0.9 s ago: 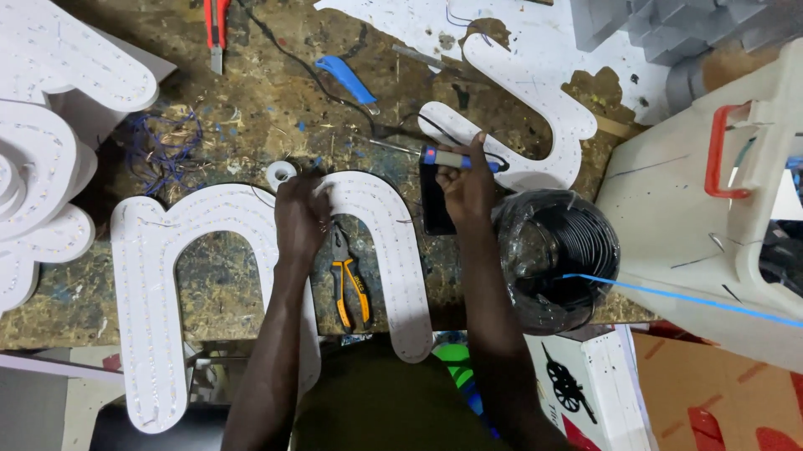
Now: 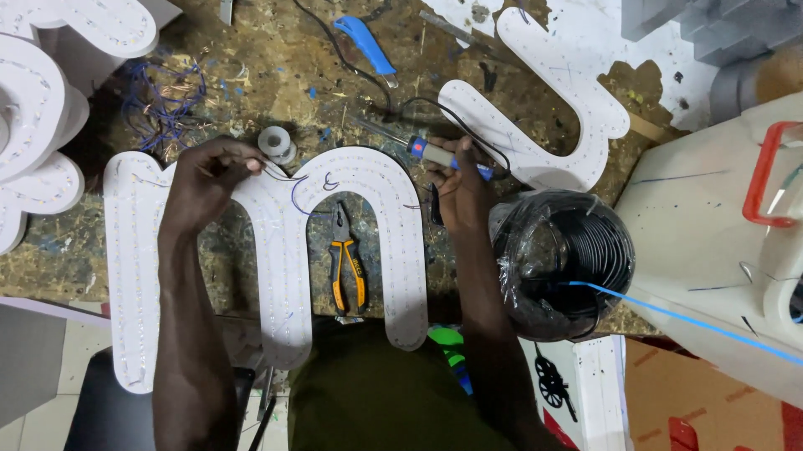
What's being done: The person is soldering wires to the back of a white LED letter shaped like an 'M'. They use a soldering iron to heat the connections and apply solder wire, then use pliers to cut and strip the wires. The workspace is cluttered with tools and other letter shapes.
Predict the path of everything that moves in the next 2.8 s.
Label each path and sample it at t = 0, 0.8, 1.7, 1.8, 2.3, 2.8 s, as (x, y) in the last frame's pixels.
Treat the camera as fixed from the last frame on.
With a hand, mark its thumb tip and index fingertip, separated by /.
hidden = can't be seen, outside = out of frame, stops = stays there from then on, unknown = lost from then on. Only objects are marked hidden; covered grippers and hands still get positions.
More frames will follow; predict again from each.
blue and grey soldering iron: (429, 150) (412, 181) (406, 184) stops
left hand: (261, 164)/(260, 154) (313, 189)/(317, 177) stops
right hand: (467, 140)/(446, 147) (432, 166)/(428, 171) (426, 171)/(421, 174) stops

